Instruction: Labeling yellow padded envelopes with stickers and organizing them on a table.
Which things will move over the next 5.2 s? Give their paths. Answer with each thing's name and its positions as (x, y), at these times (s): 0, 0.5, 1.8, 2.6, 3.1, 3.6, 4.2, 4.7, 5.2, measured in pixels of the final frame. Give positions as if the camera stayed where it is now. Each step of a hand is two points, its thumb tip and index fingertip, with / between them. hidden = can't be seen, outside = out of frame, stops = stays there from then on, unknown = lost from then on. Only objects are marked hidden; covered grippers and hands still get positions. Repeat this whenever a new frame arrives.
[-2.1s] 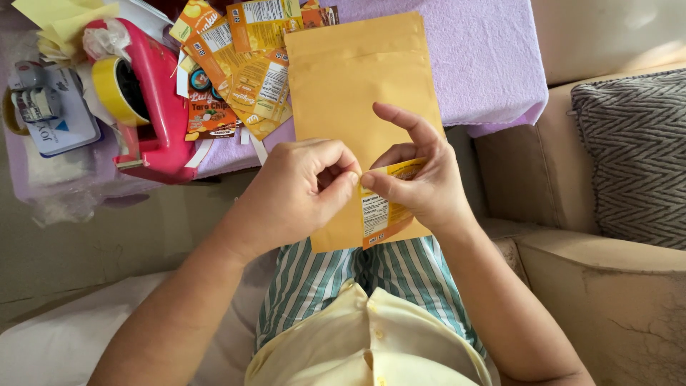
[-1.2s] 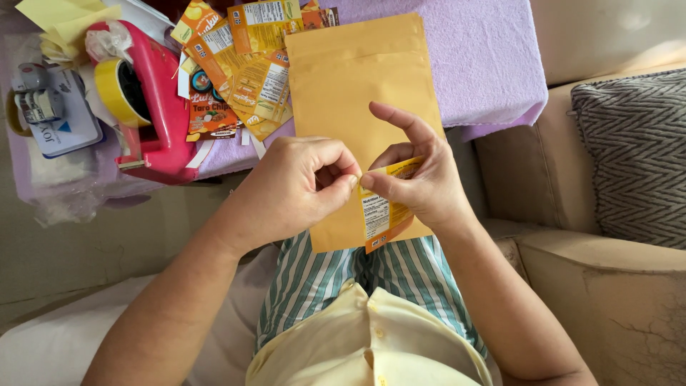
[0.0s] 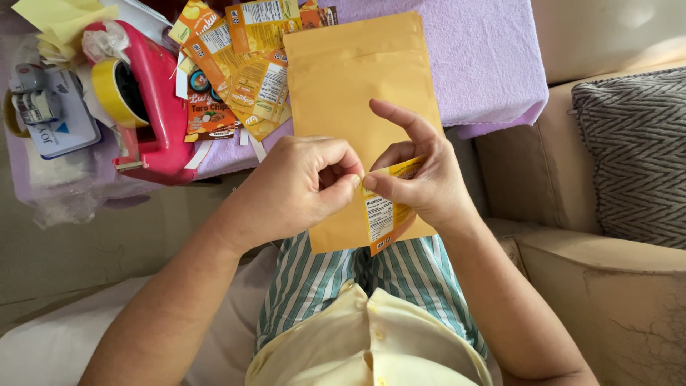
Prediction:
left hand: (353, 178)/(354, 188) (353, 178)/(353, 186) (354, 174)/(346, 182) (358, 179)/(352, 189) (358, 181)/(354, 191) (356, 186)/(353, 194) (358, 185)/(354, 193) (365, 189)/(359, 198) (360, 184)/(352, 190)
right hand: (364, 188)/(375, 107) (363, 186)/(374, 106) (366, 176)/(384, 103) (366, 182)/(382, 105) (367, 184)/(380, 108) (369, 187)/(386, 109) (368, 185)/(385, 110) (375, 186)/(392, 107) (372, 183)/(396, 107)

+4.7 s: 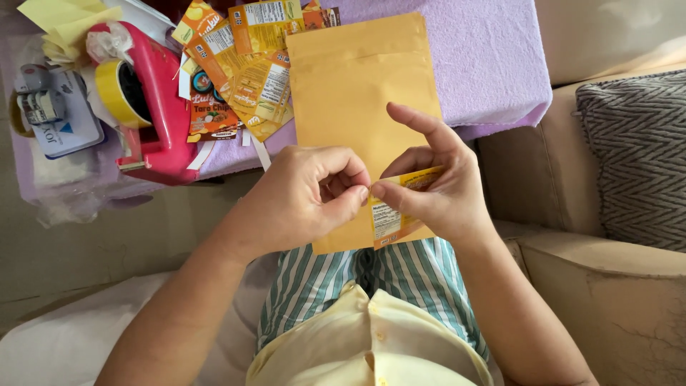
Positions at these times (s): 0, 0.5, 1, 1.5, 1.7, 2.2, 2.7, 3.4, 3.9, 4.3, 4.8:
yellow and orange sticker label: (402, 207) (402, 205) (402, 206) (403, 210) (402, 210) (400, 209) (401, 208) (402, 208) (393, 190) (342, 144) (374, 161)
left hand: (365, 191)/(359, 200) (359, 186)/(351, 192) (358, 186)/(354, 195) (362, 194)/(358, 203) (360, 194)/(354, 205) (361, 188)/(355, 200) (358, 189)/(351, 197) (356, 193)/(352, 202) (363, 184)/(357, 193) (370, 177)/(366, 184) (363, 165)/(357, 169)
right hand: (374, 188)/(392, 109) (372, 185)/(396, 109) (373, 187)/(395, 108) (374, 192)/(388, 110) (372, 192)/(388, 110) (370, 192)/(387, 110) (370, 189)/(390, 110) (370, 195)/(388, 115) (375, 188)/(409, 105) (379, 178)/(381, 167) (390, 166)/(388, 162)

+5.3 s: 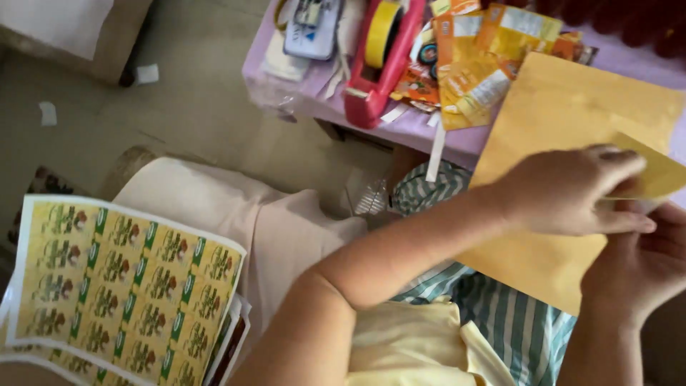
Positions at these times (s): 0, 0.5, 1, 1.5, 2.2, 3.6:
yellow and orange sticker label: (646, 177) (637, 177) (646, 193) (578, 199) (550, 162) (551, 170)
left hand: (650, 230)/(617, 201) (627, 172)/(618, 138) (581, 194)/(617, 176) (556, 201)/(560, 190) (529, 150)/(524, 130) (532, 156)/(537, 149)
right hand: (625, 193)/(642, 203) (652, 208)/(646, 189) (652, 207)/(654, 190) (570, 191)/(579, 201) (562, 171)/(586, 155) (567, 164)/(576, 165)

